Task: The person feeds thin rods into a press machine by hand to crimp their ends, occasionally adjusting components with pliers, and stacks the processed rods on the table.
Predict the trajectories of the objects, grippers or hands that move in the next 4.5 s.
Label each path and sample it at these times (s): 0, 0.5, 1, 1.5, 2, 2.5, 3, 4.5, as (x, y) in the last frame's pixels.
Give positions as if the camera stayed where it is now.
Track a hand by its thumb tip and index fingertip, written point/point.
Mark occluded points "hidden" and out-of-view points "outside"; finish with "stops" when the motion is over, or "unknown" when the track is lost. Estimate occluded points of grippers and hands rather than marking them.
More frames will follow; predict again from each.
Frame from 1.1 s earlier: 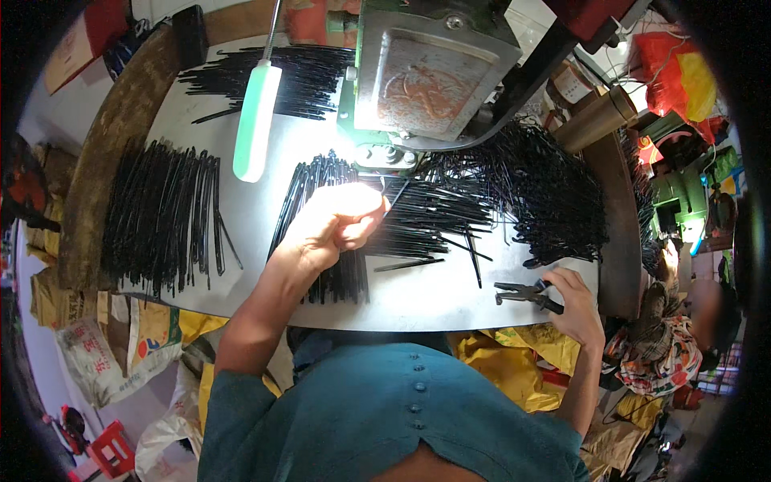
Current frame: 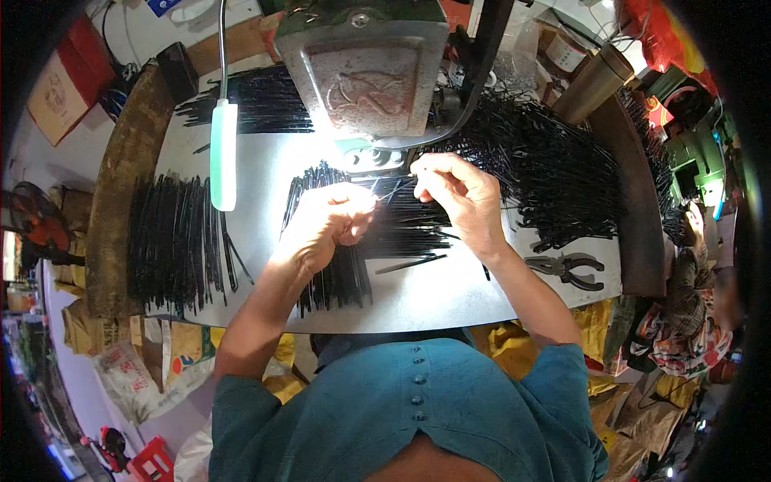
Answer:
thin black rod: (383, 178) (377, 188) (373, 177) (373, 162) (375, 160) (373, 160) (375, 160) (293, 199)
left hand: (373, 205)/(372, 206) (372, 201)/(372, 202) (359, 185)/(365, 183) (361, 171)/(359, 166) (362, 169)/(360, 161) (362, 170)/(360, 162) (363, 170)/(360, 160) (295, 203)/(288, 212)
right hand: (420, 182)/(416, 178) (391, 217)/(389, 209) (396, 184)/(391, 191) (400, 169)/(392, 174) (397, 164)/(392, 171) (393, 163)/(393, 172) (394, 164)/(395, 174) (444, 148)/(437, 153)

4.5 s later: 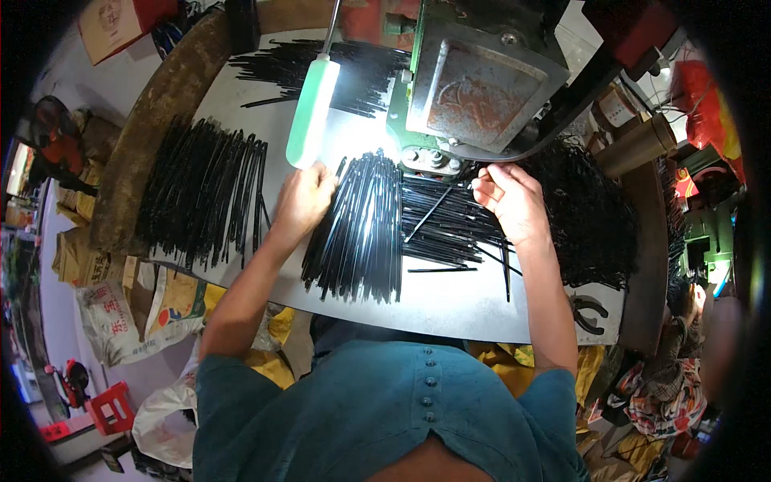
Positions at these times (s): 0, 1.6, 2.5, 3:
thin black rod: (336, 176) (321, 186) (317, 195) (317, 195)
thin black rod: hidden (480, 188) (463, 193) (455, 175)
left hand: (338, 180)/(328, 188) (337, 189)/(328, 195) (404, 170)/(410, 156) (406, 162)/(411, 151)
right hand: (496, 166)/(488, 169) (468, 209)/(473, 208) (450, 166)/(457, 187) (451, 161)/(455, 175)

